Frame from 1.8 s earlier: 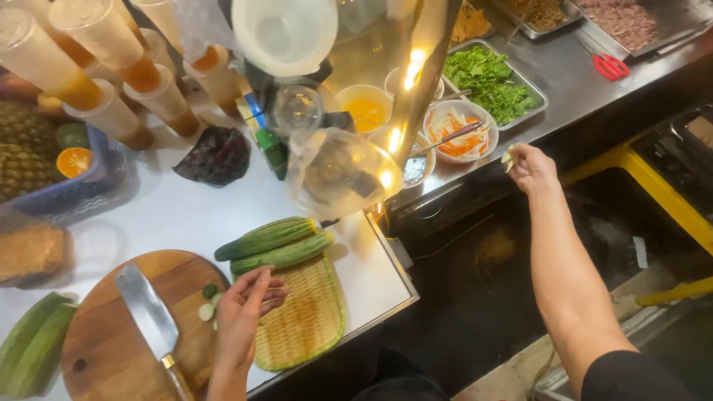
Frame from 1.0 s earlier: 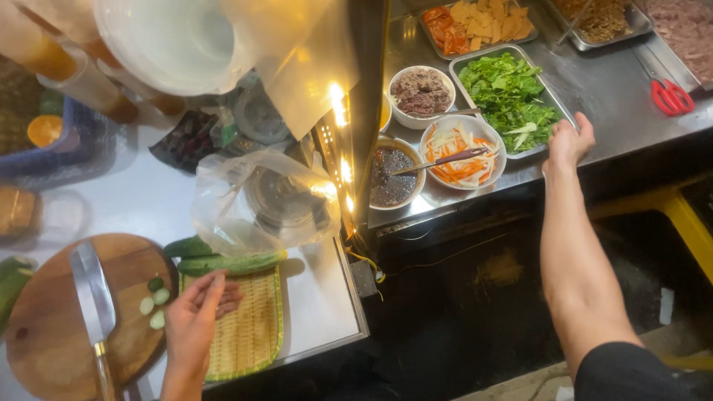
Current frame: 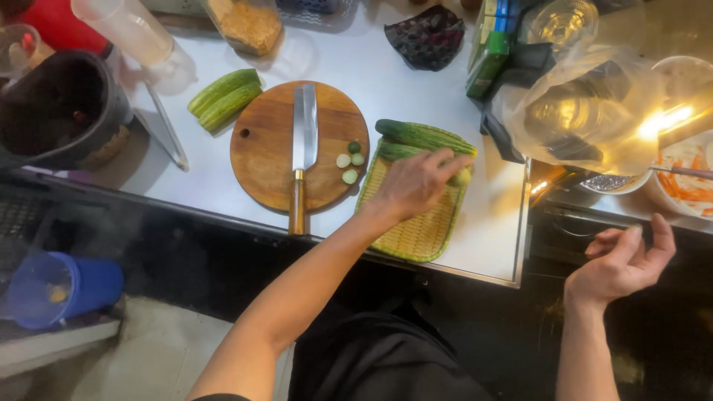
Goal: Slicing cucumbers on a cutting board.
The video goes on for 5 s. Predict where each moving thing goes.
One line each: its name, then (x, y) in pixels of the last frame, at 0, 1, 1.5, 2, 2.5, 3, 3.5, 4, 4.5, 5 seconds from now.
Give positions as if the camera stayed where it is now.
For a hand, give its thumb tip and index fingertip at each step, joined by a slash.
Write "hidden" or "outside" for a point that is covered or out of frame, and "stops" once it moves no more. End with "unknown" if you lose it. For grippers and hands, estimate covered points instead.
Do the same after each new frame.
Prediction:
kitchen knife with wooden handle: (303, 148) (334, 131) (325, 152) (326, 154) (327, 150) (324, 152) (326, 152) (331, 154) (322, 156) (314, 150)
long light green cucumber: (421, 163) (272, 156) (283, 154) (284, 154) (284, 154) (281, 153) (283, 153) (286, 155) (268, 146) (273, 145)
left hand: (437, 185)/(463, 164) (237, 154)/(237, 150) (253, 158)/(250, 143) (253, 157)/(252, 144) (252, 157)/(251, 143) (251, 156)/(252, 144) (252, 157)/(253, 143) (270, 165)/(269, 142) (251, 141)/(253, 133) (255, 142)/(258, 136)
right hand: (632, 232)/(650, 219) (299, 193)/(322, 161) (300, 203)/(316, 190) (300, 204)/(317, 191) (300, 201)/(318, 191) (297, 201)/(315, 190) (300, 199)/(317, 189) (309, 196)/(324, 189) (293, 203)/(310, 193) (287, 198)/(306, 187)

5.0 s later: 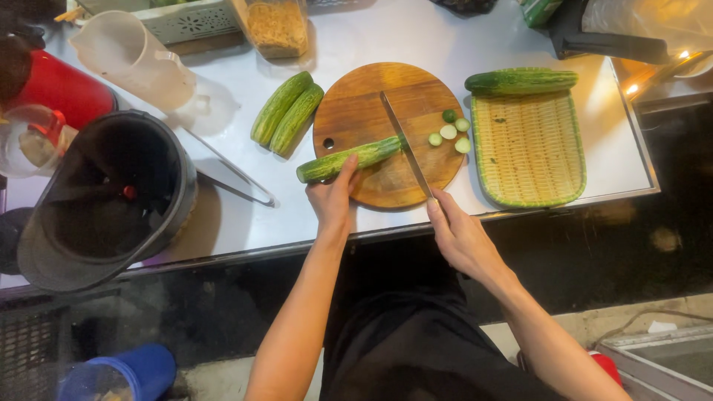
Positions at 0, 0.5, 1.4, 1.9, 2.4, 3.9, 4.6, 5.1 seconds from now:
kitchen knife with wooden handle: (408, 148) (402, 148) (411, 125) (408, 96) (420, 98) (400, 115) stops
long light green cucumber: (350, 159) (347, 160) (376, 118) (385, 118) stops
left hand: (352, 160)/(341, 154) (349, 160)/(339, 156) (399, 130)/(377, 98) (389, 119)/(377, 109) (389, 125)/(372, 119) (386, 124)/(372, 132) stops
right hand: (431, 203)/(430, 187) (422, 193)/(421, 185) (437, 190)/(431, 171) (439, 189)/(435, 158) (448, 195)/(444, 162) (436, 198)/(436, 170) stops

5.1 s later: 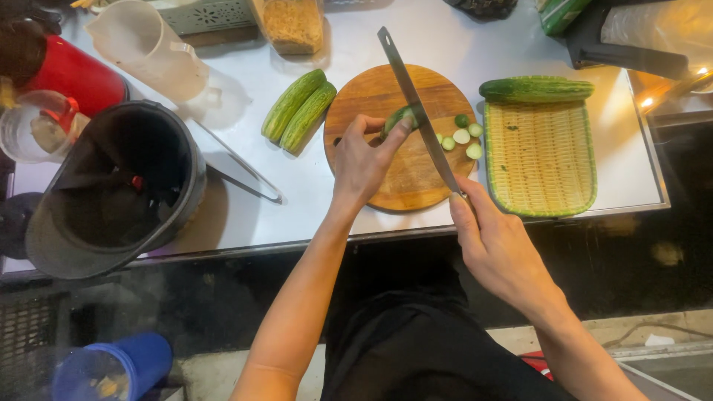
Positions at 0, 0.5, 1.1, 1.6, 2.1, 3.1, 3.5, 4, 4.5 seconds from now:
kitchen knife with wooden handle: (421, 117) (411, 116) (425, 129) (406, 134) (403, 143) (499, 130) (477, 138) (429, 155) (405, 141)
long light green cucumber: (401, 121) (406, 122) (412, 123) (411, 120) (409, 117) (425, 83) (414, 104) stops
trimmed green cucumber: (309, 116) (309, 116) (309, 116) (309, 116) (309, 116) (309, 116) (312, 108) (312, 94) (383, 135)
left hand: (407, 124)/(387, 131) (404, 129)/(387, 130) (413, 131)/(391, 128) (406, 129)/(391, 129) (418, 132)/(412, 96) (396, 55)/(390, 63) (333, 100)/(324, 94) (321, 112)/(302, 90) (389, 151)/(379, 113)
right hand: (456, 203)/(452, 177) (442, 191)/(438, 167) (454, 205)/(450, 182) (431, 193)/(431, 175) (422, 191)/(424, 175) (505, 187)/(493, 188) (489, 198)/(486, 183) (451, 200)/(452, 187) (433, 197)/(430, 180)

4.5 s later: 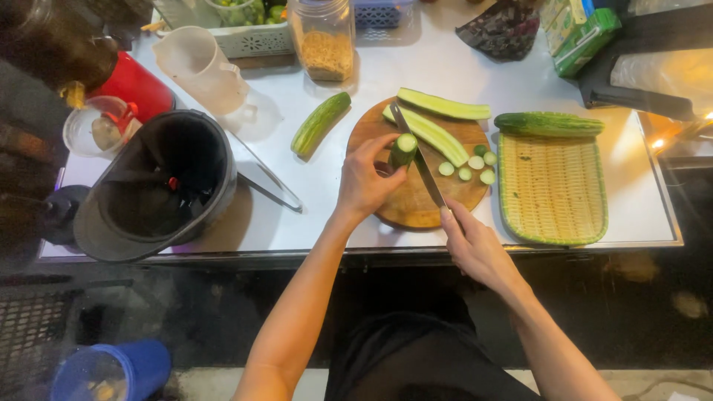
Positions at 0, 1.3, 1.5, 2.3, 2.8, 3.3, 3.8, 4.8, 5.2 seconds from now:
kitchen knife with wooden handle: (420, 162) (424, 158) (419, 156) (414, 177) (424, 165) (412, 178) (415, 176) (413, 161) (412, 162)
trimmed green cucumber: (402, 151) (404, 155) (405, 153) (409, 142) (380, 143) (409, 142) stops
trimmed green cucumber: (320, 124) (320, 124) (320, 124) (320, 124) (320, 124) (319, 120) (335, 107) (393, 158) (395, 164)
left hand: (405, 168)/(398, 134) (404, 151)/(393, 162) (402, 152)/(391, 163) (400, 146)/(393, 158) (339, 129)/(362, 142) (349, 115)/(345, 109) (341, 125)/(325, 108) (394, 151)/(387, 140) (395, 163)/(385, 155)
right hand: (444, 213)/(442, 199) (452, 228)/(451, 205) (445, 220)/(444, 201) (436, 224)/(436, 214) (450, 210)/(442, 216) (440, 221)/(432, 221) (440, 219)/(435, 213) (441, 224)/(439, 204) (439, 226)/(437, 207)

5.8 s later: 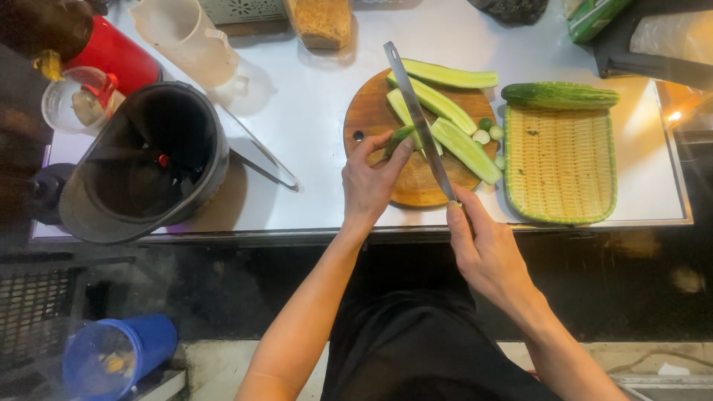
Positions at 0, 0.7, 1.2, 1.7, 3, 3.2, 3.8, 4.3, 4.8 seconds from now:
kitchen knife with wooden handle: (421, 128) (419, 143) (407, 153) (403, 165) (406, 149) (403, 149) (406, 162) (398, 149) (396, 151)
trimmed green cucumber: (403, 140) (401, 141) (405, 138) (392, 140) (398, 171) stops
left hand: (409, 144)/(395, 135) (407, 143)/(393, 134) (403, 143)/(394, 136) (396, 137)/(390, 131) (398, 164)/(395, 145) (398, 164)/(397, 142) (395, 167)/(394, 145) stops
right hand: (452, 209)/(450, 184) (446, 215)/(447, 194) (426, 207)/(425, 190) (424, 203)/(425, 194) (430, 201)/(428, 185) (429, 200)/(429, 188) (430, 212)/(430, 199) (427, 198)/(427, 191) (423, 201)/(422, 198)

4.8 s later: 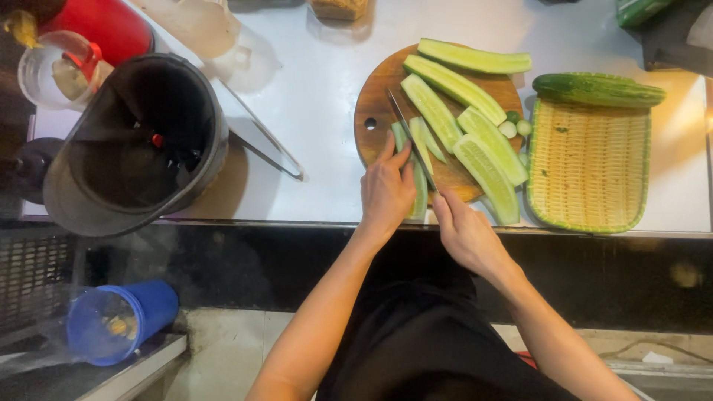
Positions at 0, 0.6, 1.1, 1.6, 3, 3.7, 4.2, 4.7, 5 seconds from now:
kitchen knife with wooden handle: (413, 145) (418, 154) (418, 148) (416, 160) (406, 146) (408, 151) (413, 147) (406, 154) (409, 158)
right hand: (440, 202)/(438, 196) (448, 212)/(445, 206) (445, 204)/(442, 193) (448, 216)/(444, 206) (436, 195)/(434, 196) (442, 207)/(440, 205) (442, 200)/(440, 195) (439, 210)/(438, 207) (437, 212)/(436, 204)

